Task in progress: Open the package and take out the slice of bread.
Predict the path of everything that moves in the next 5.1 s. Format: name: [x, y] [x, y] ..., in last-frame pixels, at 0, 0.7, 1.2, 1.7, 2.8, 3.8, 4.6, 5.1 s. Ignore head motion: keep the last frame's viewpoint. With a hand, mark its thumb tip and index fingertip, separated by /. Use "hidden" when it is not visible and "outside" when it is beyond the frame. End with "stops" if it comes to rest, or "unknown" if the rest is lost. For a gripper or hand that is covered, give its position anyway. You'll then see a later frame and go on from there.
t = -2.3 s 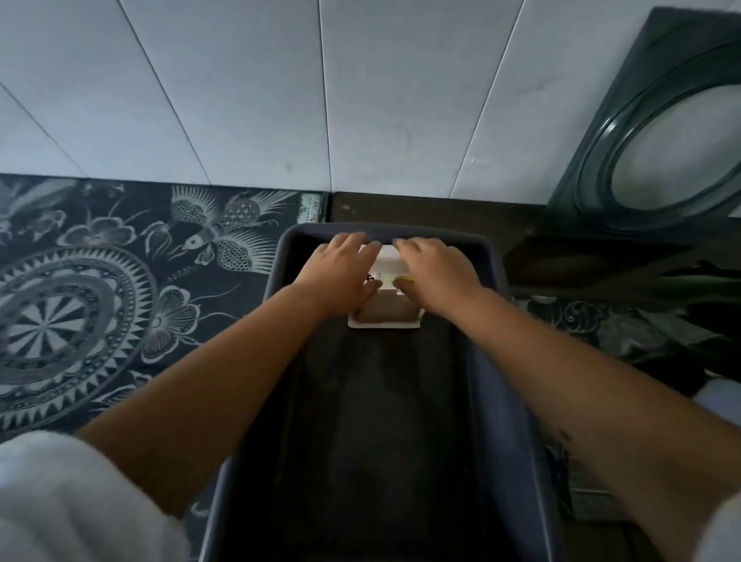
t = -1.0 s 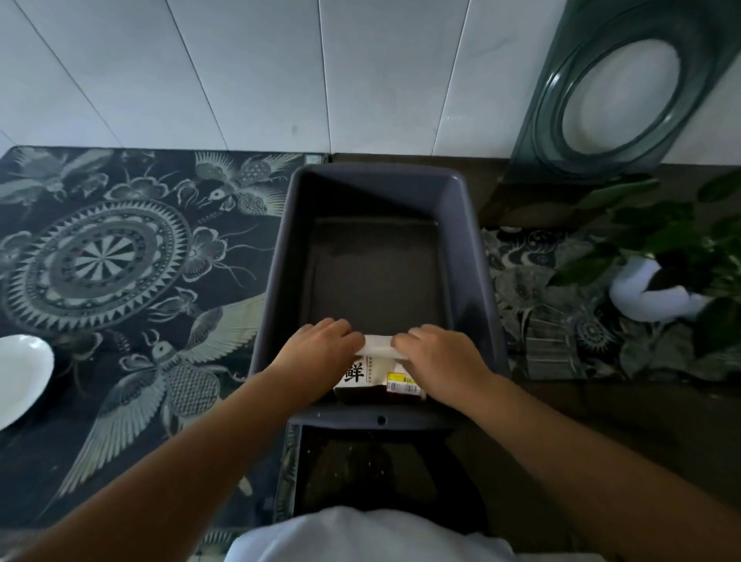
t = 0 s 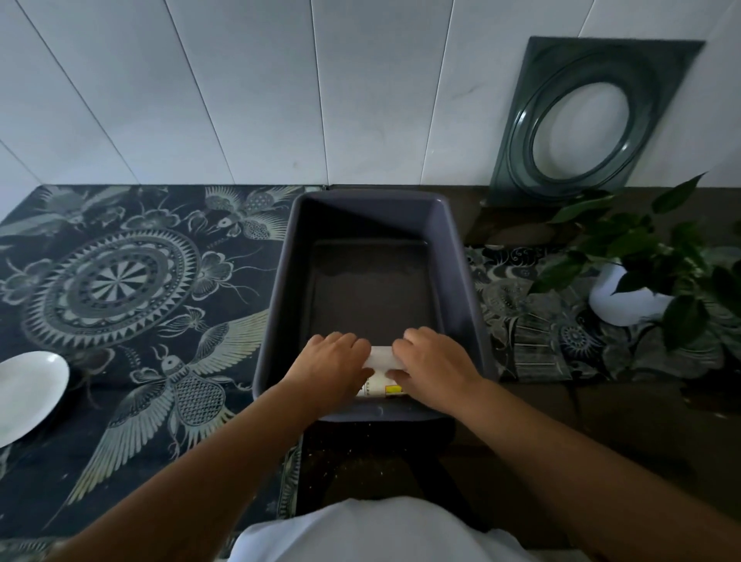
white paper bread bag: [380, 373] [381, 377] [379, 379] [388, 375] [372, 350] [376, 344] [371, 324] [380, 324]
left hand: [372, 368]/[362, 356] [366, 365]/[359, 352] [341, 363]/[359, 340] [359, 390]/[363, 382] [334, 377]/[340, 349] [334, 364]/[351, 342] [335, 347]/[352, 338] [359, 344]/[365, 310]
right hand: [390, 377]/[404, 361] [392, 364]/[404, 351] [400, 347]/[397, 352] [398, 331]/[394, 342] [394, 386]/[421, 356] [404, 347]/[423, 347] [360, 335]/[366, 332] [357, 336]/[360, 334]

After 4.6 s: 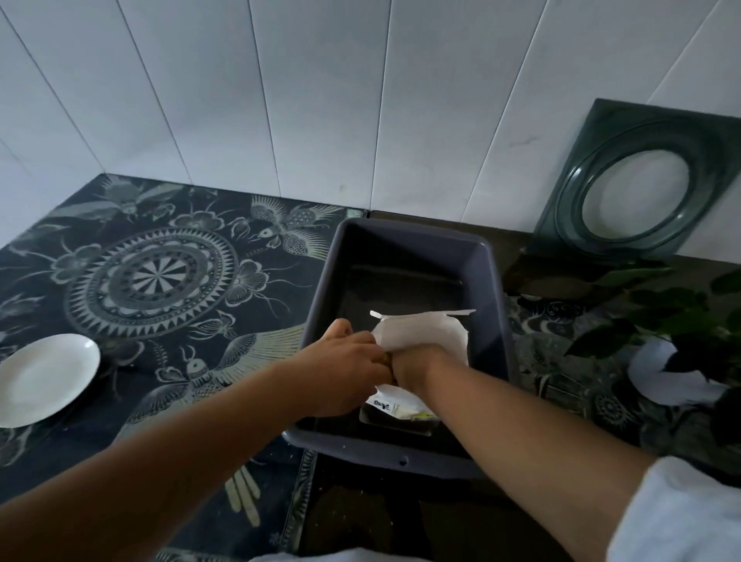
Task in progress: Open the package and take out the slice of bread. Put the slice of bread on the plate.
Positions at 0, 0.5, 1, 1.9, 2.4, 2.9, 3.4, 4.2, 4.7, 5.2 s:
white paper bread bag: [412, 371] [423, 374] [430, 406] [452, 407] [452, 407] [452, 407] [452, 407] hidden hidden hidden
stack of brown bread slices: hidden hidden [439, 360] hidden [584, 498] outside hidden hidden hidden hidden
left hand: [372, 388]/[390, 380] [398, 389]/[407, 354] [404, 373]/[389, 310] [451, 316]/[448, 305] [420, 393]/[412, 382] [312, 464]/[308, 437] outside unknown
right hand: [390, 373]/[395, 369] [388, 374]/[390, 371] [434, 352]/[436, 339] [517, 341]/[493, 306] [473, 368]/[465, 362] [368, 417]/[363, 396] outside outside outside outside

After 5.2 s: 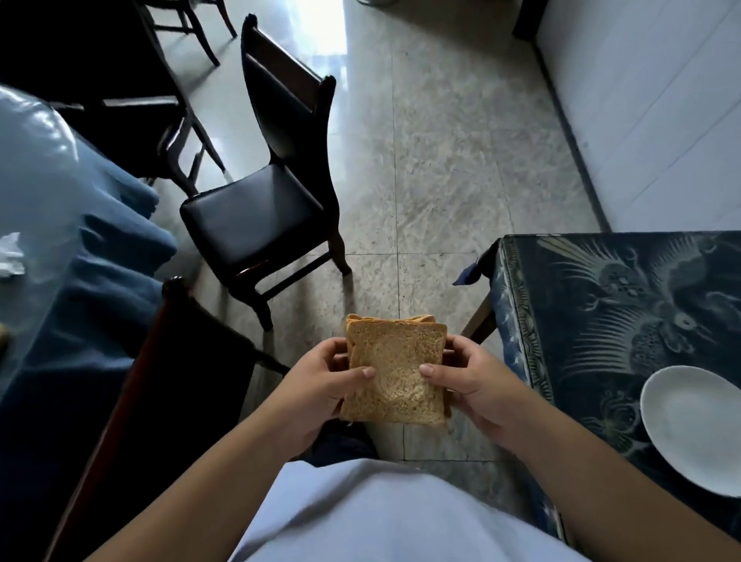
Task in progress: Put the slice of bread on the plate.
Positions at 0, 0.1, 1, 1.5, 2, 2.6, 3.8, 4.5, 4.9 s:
stack of brown bread slices: [395, 371] [403, 337] [653, 408] [701, 425] outside outside outside [735, 429] [733, 428]
left hand: [373, 373]/[368, 349] [381, 335]/[379, 317] [650, 378]/[661, 374] [693, 395]/[691, 380] [740, 396]/outside outside [707, 408]/[720, 406] [688, 404]/[708, 408] [688, 411]/[698, 411]
right hand: [417, 373]/[418, 345] [424, 338]/[427, 315] [685, 434]/[705, 438] [734, 451]/outside outside outside [716, 439]/[740, 452] [704, 440]/[730, 458] [695, 436]/[725, 461]

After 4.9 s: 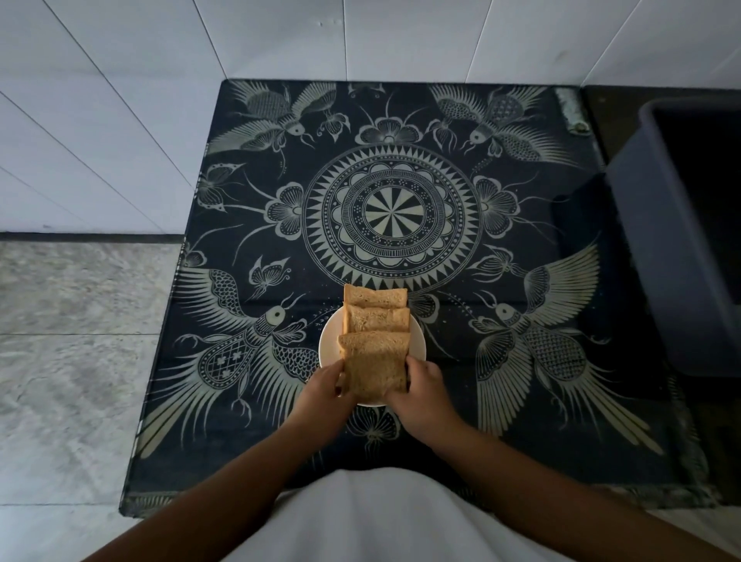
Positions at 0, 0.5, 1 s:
left hand: [362, 386]/[361, 364] [354, 360]/[349, 335] [365, 371]/[357, 335]
right hand: [383, 386]/[400, 352] [383, 356]/[402, 330] [377, 360]/[392, 332]

